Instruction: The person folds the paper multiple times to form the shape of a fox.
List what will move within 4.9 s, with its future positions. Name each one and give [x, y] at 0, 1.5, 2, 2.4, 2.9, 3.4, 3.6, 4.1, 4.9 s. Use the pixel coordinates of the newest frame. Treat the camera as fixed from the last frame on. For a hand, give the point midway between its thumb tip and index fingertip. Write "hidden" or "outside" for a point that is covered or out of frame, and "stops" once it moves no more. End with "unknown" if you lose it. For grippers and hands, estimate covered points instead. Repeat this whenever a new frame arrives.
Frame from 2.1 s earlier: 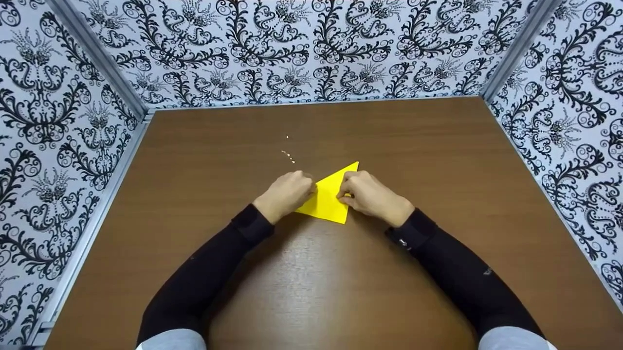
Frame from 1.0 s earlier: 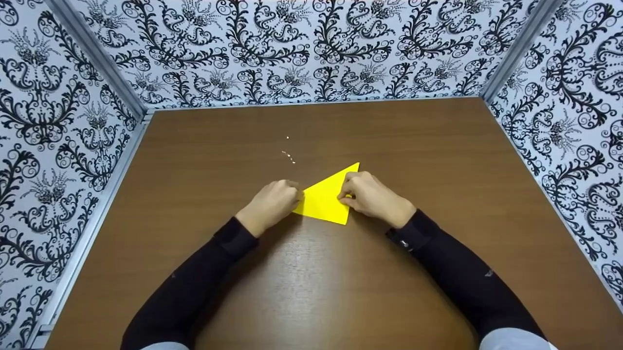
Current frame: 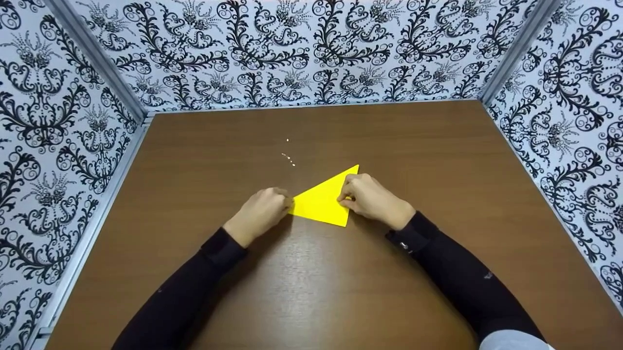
left hand: [290, 211] [268, 219] [275, 210] [303, 208] [307, 210] stops
right hand: [340, 205] [341, 205] [340, 205] [340, 206] [340, 204] [352, 183] [358, 178] stops

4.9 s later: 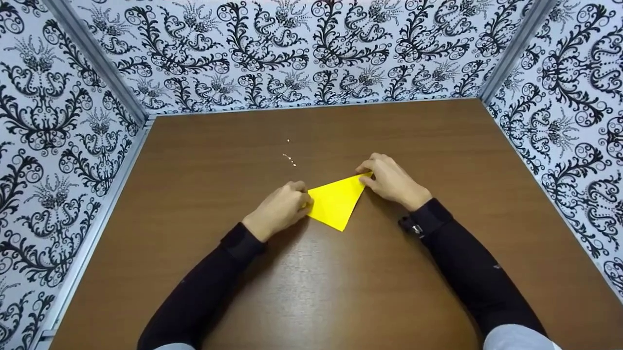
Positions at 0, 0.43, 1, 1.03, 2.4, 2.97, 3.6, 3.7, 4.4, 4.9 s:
yellow origami paper: [333, 200] [333, 200] [333, 200] [333, 200] [330, 164] [329, 159] [334, 169] [335, 170] [336, 180] [337, 182]
left hand: [312, 209] [313, 209] [313, 209] [312, 209] [326, 155] [326, 155] [332, 163] [334, 164] [339, 170] [339, 173]
right hand: [360, 178] [360, 179] [361, 177] [361, 176] [368, 157] [369, 155] [354, 156] [351, 159] [344, 169] [345, 173]

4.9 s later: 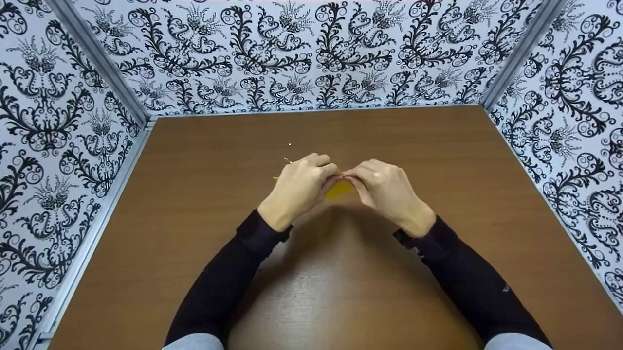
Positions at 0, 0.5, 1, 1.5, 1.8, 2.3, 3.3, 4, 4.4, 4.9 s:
yellow origami paper: [339, 189] [337, 188] [332, 178] [328, 172] [325, 171] [321, 169] [337, 184] [341, 187] [345, 178] [349, 172]
left hand: [341, 179] [341, 179] [331, 171] [325, 166] [323, 164] [319, 162] [341, 176] [343, 180] [332, 170] [311, 157]
right hand: [347, 180] [346, 181] [355, 172] [369, 164] [376, 159] [389, 151] [347, 178] [350, 182] [358, 175] [366, 170]

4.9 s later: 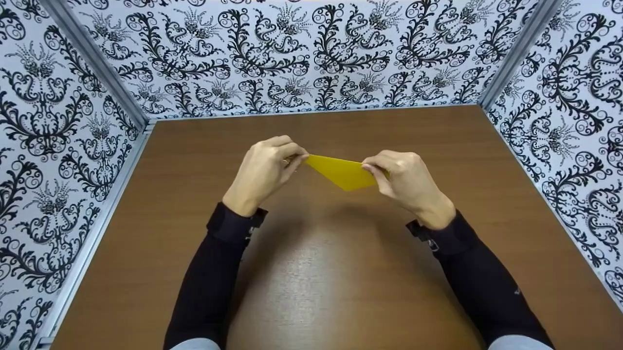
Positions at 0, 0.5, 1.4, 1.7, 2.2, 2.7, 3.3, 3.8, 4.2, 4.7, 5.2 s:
yellow origami paper: [348, 173] [353, 166] [341, 186] [336, 192] [334, 194] [331, 201] stops
left hand: [309, 159] [289, 148] [318, 166] [320, 174] [313, 178] [309, 186] [303, 194] [305, 193] [313, 197] [316, 205] [316, 206]
right hand: [364, 171] [375, 162] [358, 175] [353, 181] [356, 179] [365, 183] [369, 190] [371, 191] [373, 189] [374, 188] [360, 193]

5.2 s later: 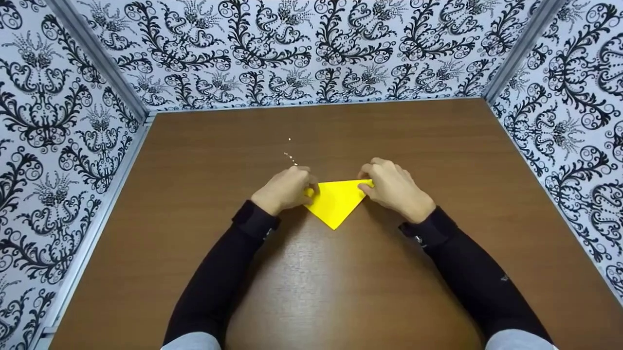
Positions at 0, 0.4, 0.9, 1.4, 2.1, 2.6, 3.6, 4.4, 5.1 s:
right hand: [362, 187] [343, 207] [337, 227] [337, 230] [335, 228] [333, 223] [334, 217] [332, 203] [331, 189]

